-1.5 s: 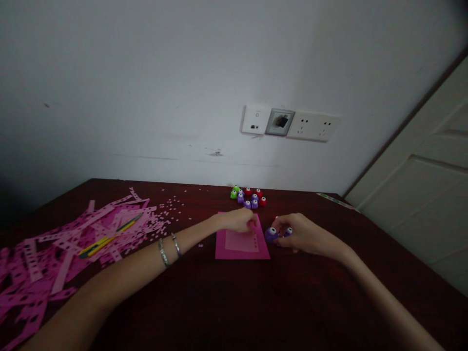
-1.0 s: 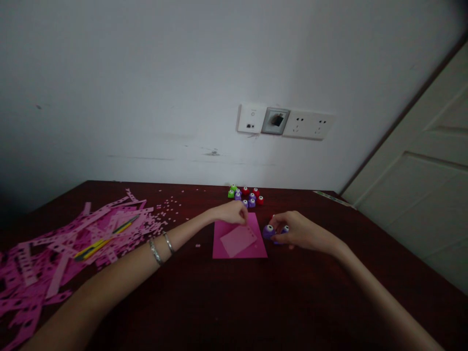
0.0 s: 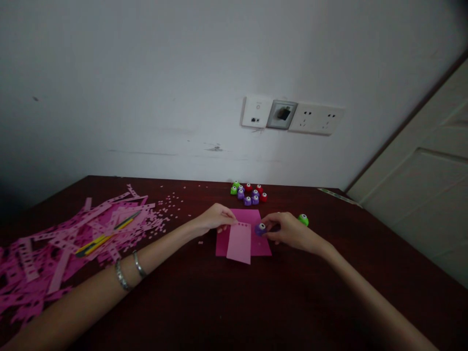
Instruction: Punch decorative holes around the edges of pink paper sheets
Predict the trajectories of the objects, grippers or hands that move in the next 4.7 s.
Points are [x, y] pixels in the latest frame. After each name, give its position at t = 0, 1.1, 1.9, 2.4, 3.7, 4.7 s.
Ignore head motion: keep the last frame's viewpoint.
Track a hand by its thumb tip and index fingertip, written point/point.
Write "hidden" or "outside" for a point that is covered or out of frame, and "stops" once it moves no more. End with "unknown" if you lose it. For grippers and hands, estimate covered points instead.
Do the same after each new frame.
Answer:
left hand: [238, 223]/[237, 225] [240, 224]/[239, 226] [240, 224]/[238, 227] [240, 224]/[239, 226] [241, 226]/[238, 224] [245, 247]/[240, 233]

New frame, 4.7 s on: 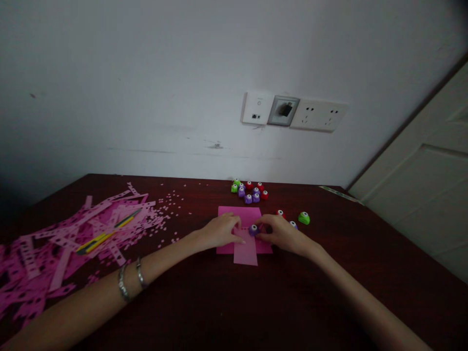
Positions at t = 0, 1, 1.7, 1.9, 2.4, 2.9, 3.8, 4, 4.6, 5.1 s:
purple craft punch: [253, 230] [254, 231] [254, 232] [254, 233] [255, 234] [254, 232] [274, 220] [297, 207] [323, 212] [322, 216]
left hand: [246, 245]/[241, 231] [246, 243]/[241, 230] [254, 220]/[244, 227] [259, 228]/[249, 233] [256, 233]/[248, 234] [245, 241]/[246, 241] [240, 248]/[243, 247] [239, 247]/[241, 246] [238, 246]/[241, 246] [237, 224]/[241, 223]
right hand: [257, 234]/[251, 229] [260, 236]/[253, 227] [253, 228]/[263, 235] [256, 230]/[263, 235] [251, 233]/[256, 234] [256, 225]/[261, 229] [277, 224]/[274, 220] [299, 211]/[298, 209] [322, 215]/[325, 216] [322, 213]/[322, 212]

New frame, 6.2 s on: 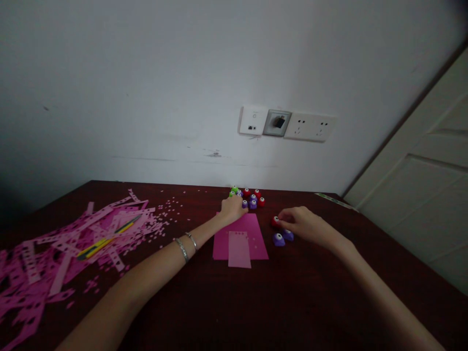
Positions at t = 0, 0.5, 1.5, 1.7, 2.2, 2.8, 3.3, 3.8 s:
purple craft punch: [245, 205] [247, 209] [251, 233] [260, 230] [261, 233] [260, 232] stops
left hand: [247, 209]/[241, 205] [244, 215]/[242, 212] [246, 238]/[248, 232] [234, 231]/[235, 226] [234, 239]/[230, 234] [233, 232]/[232, 232] [234, 227]/[235, 226] [234, 227]/[235, 227]
right hand: [279, 222]/[278, 225] [274, 222]/[269, 220] [259, 237]/[255, 233] [266, 236]/[263, 232] [267, 238]/[265, 234] [266, 238]/[263, 234] [263, 237]/[260, 233] [262, 236]/[258, 232]

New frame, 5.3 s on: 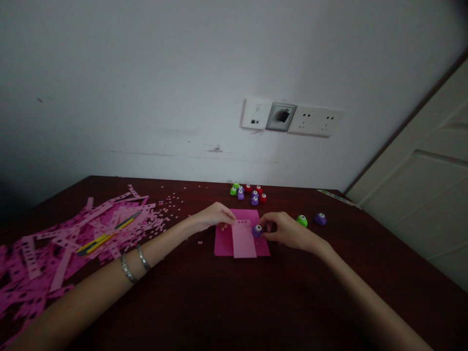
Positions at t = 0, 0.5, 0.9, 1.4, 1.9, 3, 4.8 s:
purple craft punch: [257, 231] [257, 230] [255, 232] [252, 234] [253, 235] [253, 236] [311, 242]
left hand: [235, 224]/[237, 224] [235, 224]/[237, 223] [238, 225]/[239, 225] [241, 233]/[242, 227] [246, 218]/[238, 227] [255, 231]/[246, 234] unknown
right hand: [263, 234]/[258, 231] [262, 234]/[259, 231] [260, 235]/[256, 232] [258, 239]/[253, 236] [254, 228]/[261, 235] [253, 234]/[263, 240] [314, 242]/[311, 236]

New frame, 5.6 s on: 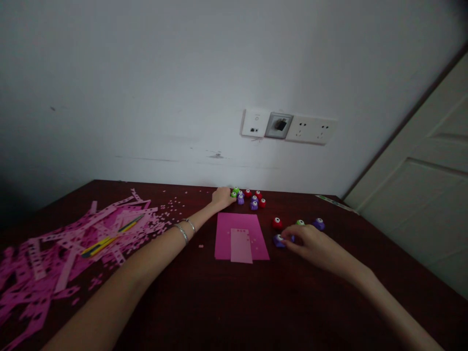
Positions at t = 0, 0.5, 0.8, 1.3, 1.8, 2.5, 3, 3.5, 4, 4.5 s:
green craft punch: [233, 195] [232, 190] [236, 203] [253, 242] [261, 241] [264, 242] [262, 234] [259, 235] [258, 237] [255, 239]
left hand: [236, 199]/[231, 198] [233, 195]/[229, 197] [236, 207]/[233, 207] [249, 250]/[250, 246] [236, 233]/[239, 233] [233, 232]/[234, 232] [234, 226]/[236, 225] [237, 227]/[238, 228] stops
right hand: [285, 242]/[281, 242] [285, 240]/[282, 242] [285, 239]/[282, 241] [266, 249]/[257, 233] [265, 249]/[261, 245] [268, 247]/[264, 243] [264, 240]/[262, 234] [263, 240]/[259, 234] [262, 241]/[258, 237] [259, 244]/[255, 238]

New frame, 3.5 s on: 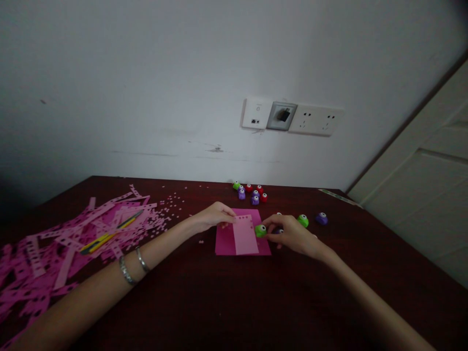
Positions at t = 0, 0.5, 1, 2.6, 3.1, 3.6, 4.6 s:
small light pink paper sheet: [245, 235] [244, 235] [247, 237] [244, 244] stops
green craft punch: [260, 231] [259, 233] [257, 235] [255, 239] [256, 241] [256, 241] [266, 239]
left hand: [238, 223]/[239, 223] [237, 223]/[239, 224] [241, 224]/[240, 226] [257, 228]/[247, 237] [259, 236]/[249, 242] [256, 234]/[249, 241] [243, 258]/[246, 249]
right hand: [264, 235]/[260, 230] [263, 237]/[259, 232] [260, 239]/[256, 234] [254, 234]/[263, 244] [254, 240]/[259, 244] [252, 237]/[262, 240] [269, 243]/[265, 239]

